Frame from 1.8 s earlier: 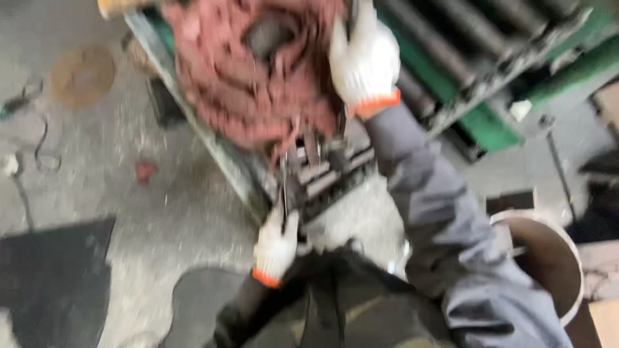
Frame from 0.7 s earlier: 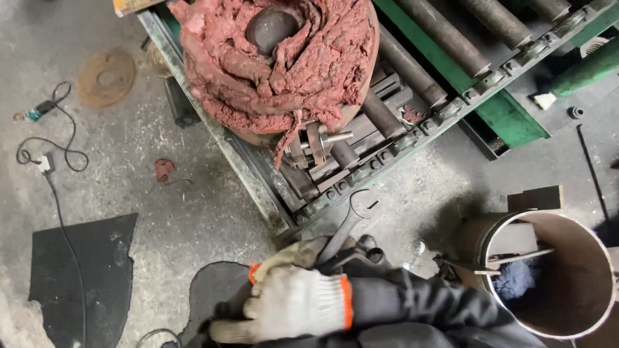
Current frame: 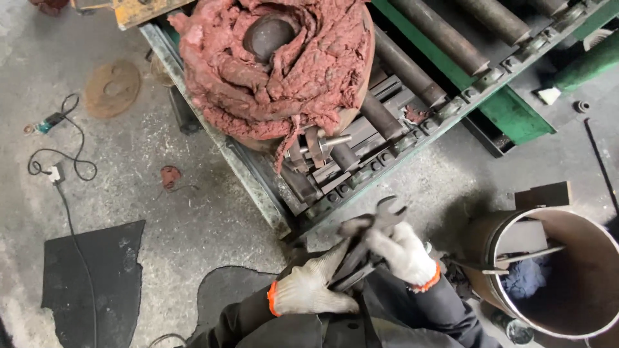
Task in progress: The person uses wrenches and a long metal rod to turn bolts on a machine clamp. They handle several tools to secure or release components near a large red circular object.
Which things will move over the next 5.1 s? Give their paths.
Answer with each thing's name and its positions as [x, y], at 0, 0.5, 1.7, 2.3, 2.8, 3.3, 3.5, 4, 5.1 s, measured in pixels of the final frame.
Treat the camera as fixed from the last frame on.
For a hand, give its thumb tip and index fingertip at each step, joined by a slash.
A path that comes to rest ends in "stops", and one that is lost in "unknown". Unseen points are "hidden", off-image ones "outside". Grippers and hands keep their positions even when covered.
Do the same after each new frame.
open-end steel wrench: [366, 242] [409, 232] [346, 172] [339, 178] [346, 187] [345, 183] [357, 202] [317, 92] [339, 78]
long L-shaped hex key: [353, 277] [334, 269] [268, 156] [268, 154] [266, 155] [273, 162] [282, 167] [290, 183] [292, 224]
left hand: [353, 308]/[350, 235] [328, 284]/[333, 254] [288, 153]/[287, 152] [287, 154]/[284, 159] [285, 152]/[288, 145] [293, 160]/[295, 151] [306, 171]/[304, 157] [307, 179]/[294, 174] [306, 187]/[301, 185]
right hand: [372, 236]/[355, 227] [408, 210]/[398, 203] [343, 179]/[349, 164] [333, 189]/[343, 187] [337, 185]/[344, 186] [354, 216]/[343, 154] [347, 285]/[361, 187] [303, 68]/[306, 36] [320, 43]/[319, 25]

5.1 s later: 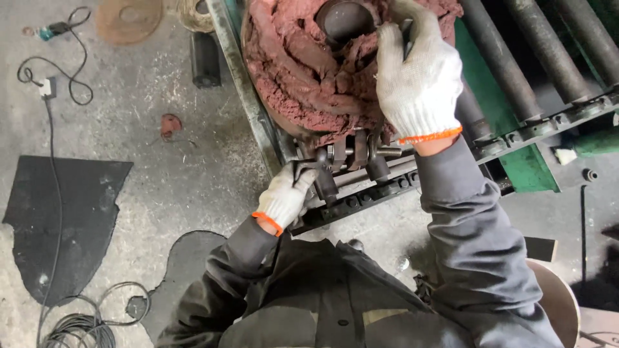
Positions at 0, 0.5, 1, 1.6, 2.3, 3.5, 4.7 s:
open-end steel wrench: [397, 72] [399, 75] [404, 73] [424, 87] [400, 210] [431, 94] [378, 206]
long L-shaped hex key: [287, 203] [308, 197] [308, 196] [302, 192] [298, 194] [294, 181] [301, 190]
left hand: [315, 171]/[308, 167] [325, 173]/[324, 172] [330, 169]/[323, 177] [315, 168]/[301, 171] [306, 175]/[302, 164] [302, 173]/[308, 167] [309, 176]/[306, 164]
right hand: [393, 27]/[398, 7] [391, 24]/[401, 4] [399, 16]/outside [459, 24]/outside [423, 244]/[441, 225] [479, 38]/[486, 16] [391, 233]/[395, 218]

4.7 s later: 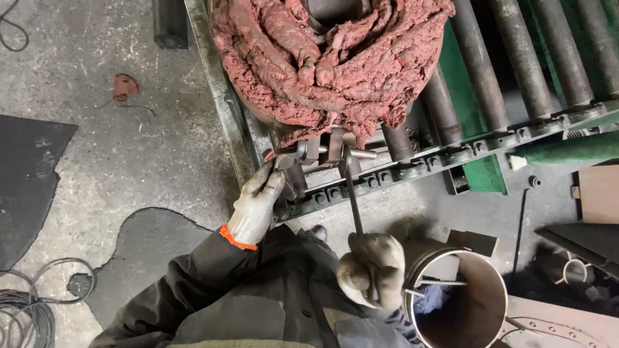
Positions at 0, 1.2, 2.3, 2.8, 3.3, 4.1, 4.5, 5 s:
open-end steel wrench: [358, 222] [381, 214] [337, 207] [357, 200] [342, 123] [354, 233] [332, 235] [378, 114]
long L-shaped hex key: [269, 189] [252, 186] [264, 198] [261, 192] [249, 195] [253, 193] stops
left hand: [280, 175]/[277, 160] [263, 166]/[273, 162] [276, 172]/[281, 160] [269, 174]/[267, 164] [259, 181]/[265, 170] [265, 176]/[270, 166] [268, 175]/[269, 161] [268, 180]/[277, 179]
right hand: [368, 252]/[376, 239] [416, 245]/[459, 223] [324, 258]/[324, 243] [373, 205]/[387, 154] [360, 44]/[362, 40] [363, 261]/[373, 255] [329, 264]/[338, 257] [396, 62]/[398, 44]

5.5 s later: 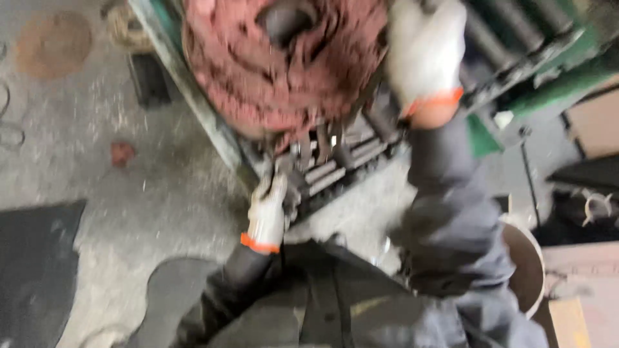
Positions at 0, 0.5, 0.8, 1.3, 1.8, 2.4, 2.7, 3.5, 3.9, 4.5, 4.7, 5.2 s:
open-end steel wrench: [377, 82] [396, 154] [373, 192] [376, 184] [373, 109] [428, 81] [377, 166] [336, 176] [356, 158] [347, 72] [354, 79] [374, 142]
long L-shaped hex key: [272, 189] [272, 179] [273, 178] [286, 180] [297, 203] [276, 155] [275, 170] [276, 183] [271, 176] [276, 181] [275, 175] [274, 176]
left hand: [282, 174]/[288, 177] [279, 167]/[282, 157] [281, 166]/[277, 153] [296, 171]/[295, 163] [306, 189]/[314, 178] [285, 153]/[283, 150] [283, 152]/[280, 148] [279, 160]/[282, 154] [279, 162]/[280, 153] [286, 169]/[289, 162] [282, 162]/[283, 153] [283, 165]/[280, 152]
right hand: [382, 15]/[381, 13] [444, 157]/[448, 135] [386, 220]/[395, 209] [372, 191]/[381, 171] [369, 22]/[377, 20] [476, 47]/[473, 11] [407, 185]/[409, 167] [327, 224]/[334, 213] [359, 177]/[365, 166] outside [352, 3]/outside [409, 139]/[409, 109]

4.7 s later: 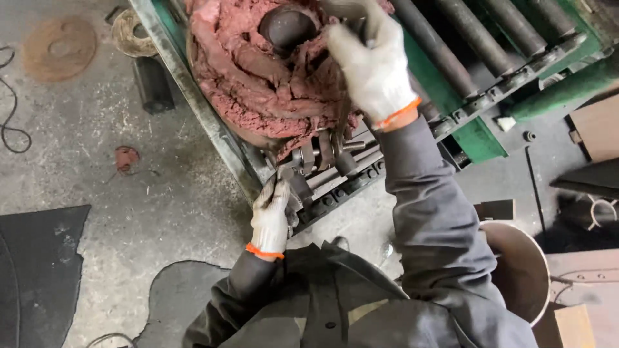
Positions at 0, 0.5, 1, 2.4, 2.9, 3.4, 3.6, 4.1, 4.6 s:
open-end steel wrench: [348, 97] [375, 161] [362, 198] [348, 90] [366, 136] [387, 186] [371, 193] [337, 195] [352, 190]
long L-shaped hex key: [275, 195] [273, 196] [280, 198] [279, 202] [266, 206] [276, 194] [279, 194] [273, 205] [278, 203]
left hand: [281, 181]/[282, 172] [282, 184]/[278, 171] [287, 184]/[291, 177] [286, 188]/[281, 176] [273, 191]/[274, 180] [285, 179]/[282, 169] [286, 177]/[281, 170] [277, 180]/[280, 173] [285, 182]/[282, 176]
right hand: [342, 24]/[337, 13] [411, 155]/[409, 126] [378, 241]/[375, 232] [331, 13]/[326, 1] unknown

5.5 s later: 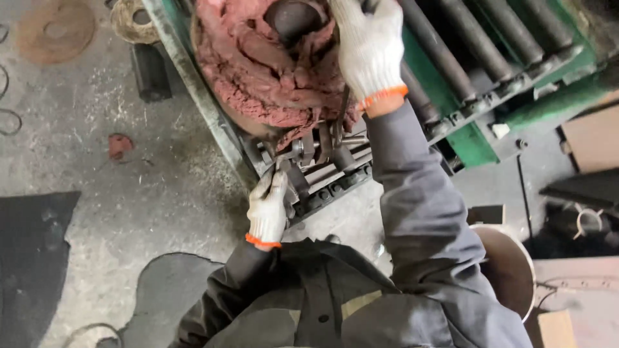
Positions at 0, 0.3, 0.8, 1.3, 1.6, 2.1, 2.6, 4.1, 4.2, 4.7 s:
open-end steel wrench: [347, 87] [381, 120] [361, 191] [342, 186] [355, 178] [334, 86] hidden [338, 192] [337, 188] [345, 168]
long L-shaped hex key: [273, 189] [269, 191] [274, 189] [270, 194] [267, 187] [267, 191] [262, 197] [268, 198] [266, 194] [270, 197]
right hand: outside/[343, 1] [411, 89]/[395, 72] [362, 249]/[370, 244] [330, 241]/[339, 227] [348, 219]/[349, 192] [320, 5]/[312, 7] unknown

